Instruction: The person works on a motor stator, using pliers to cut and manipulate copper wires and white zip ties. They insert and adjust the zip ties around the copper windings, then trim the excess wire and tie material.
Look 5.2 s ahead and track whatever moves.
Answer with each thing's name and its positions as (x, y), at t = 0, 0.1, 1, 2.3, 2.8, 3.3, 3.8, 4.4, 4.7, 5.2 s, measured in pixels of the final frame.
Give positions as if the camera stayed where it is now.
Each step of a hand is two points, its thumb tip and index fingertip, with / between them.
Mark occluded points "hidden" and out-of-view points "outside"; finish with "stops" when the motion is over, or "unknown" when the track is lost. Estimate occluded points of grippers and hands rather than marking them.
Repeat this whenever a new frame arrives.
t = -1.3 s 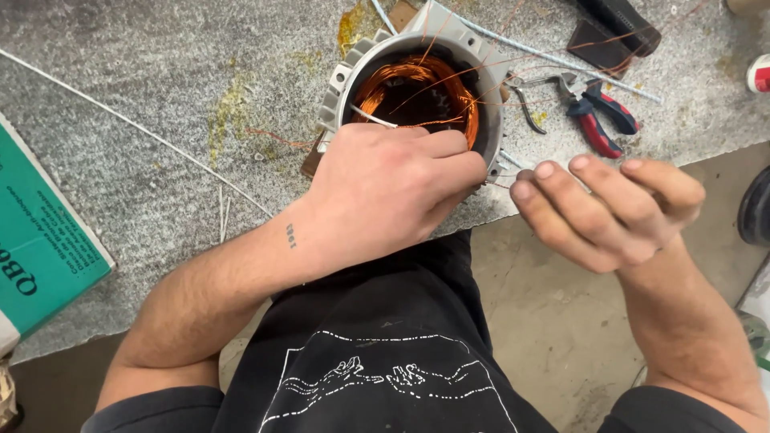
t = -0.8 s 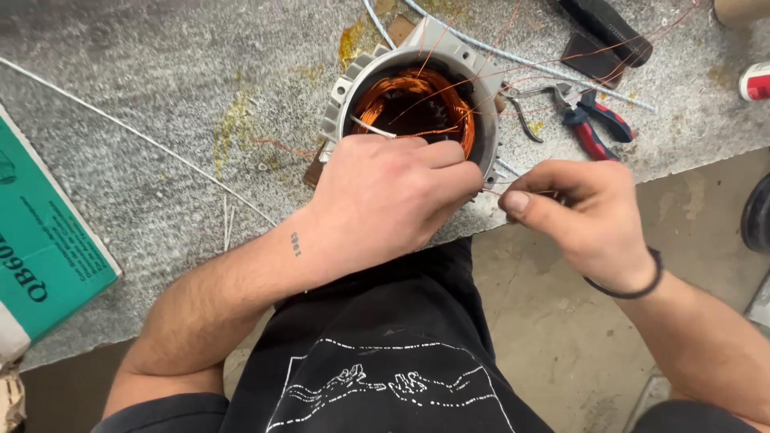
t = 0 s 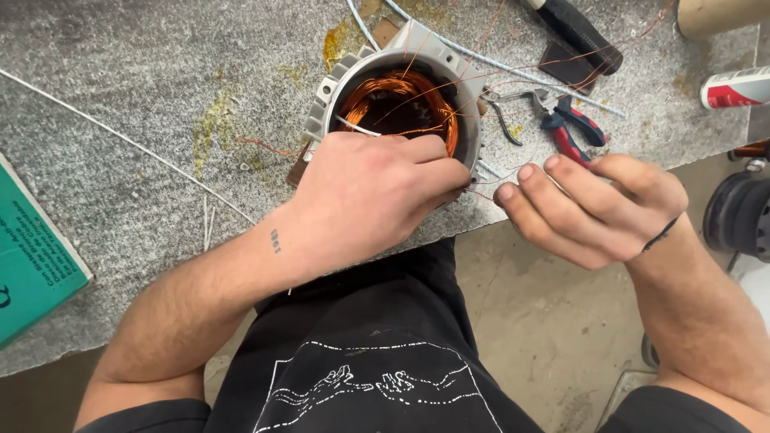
thin copper lead wire: (481, 195) (481, 192) (486, 189) (479, 195) (480, 195) (484, 190) (477, 189) (489, 185) (489, 201) (539, 218)
left hand: (449, 195)/(452, 182) (451, 197)/(449, 184) (450, 195)/(446, 187) (444, 199)/(444, 189) (442, 198)/(443, 188) (446, 199)/(450, 189) (445, 197)/(447, 183) (445, 201)/(449, 186) (455, 206)/(459, 193) (471, 222)/(495, 203)
right hand: (520, 178)/(506, 181) (515, 179)/(504, 181) (511, 194)/(513, 190) (503, 202)/(508, 191) (517, 199)/(507, 199) (510, 192)/(510, 190) (507, 189)/(506, 188) (591, 211)/(580, 209) (519, 201)/(522, 195) (635, 198)/(641, 201)

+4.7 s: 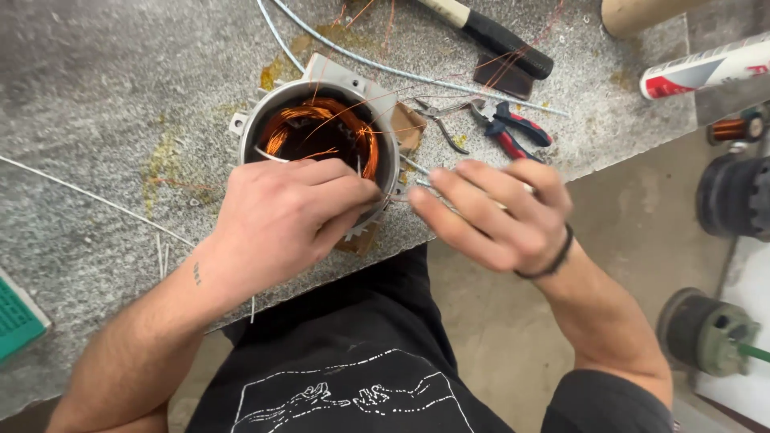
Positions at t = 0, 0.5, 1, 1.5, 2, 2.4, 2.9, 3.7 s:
red and blue cutting pliers: (505, 125) (505, 125) (507, 129) (523, 181) (480, 155) (468, 154) (460, 149) (463, 146)
thin copper lead wire: (398, 201) (452, 212) (450, 210) (448, 208) (445, 205) (446, 206) (435, 203) (441, 208)
left hand: (369, 208)/(369, 196) (386, 222)/(405, 202) (461, 239)/(459, 229) (460, 224)/(455, 210) (432, 213)/(433, 191) (434, 208)/(430, 191) (432, 201)/(426, 179) (440, 205)/(427, 187)
right hand: (429, 197)/(424, 191) (560, 187)/(565, 188) (502, 148)/(538, 119) (518, 204)/(521, 182) (522, 168)/(502, 143) (517, 171)/(496, 140) (512, 163)/(492, 137) (514, 151)/(509, 137)

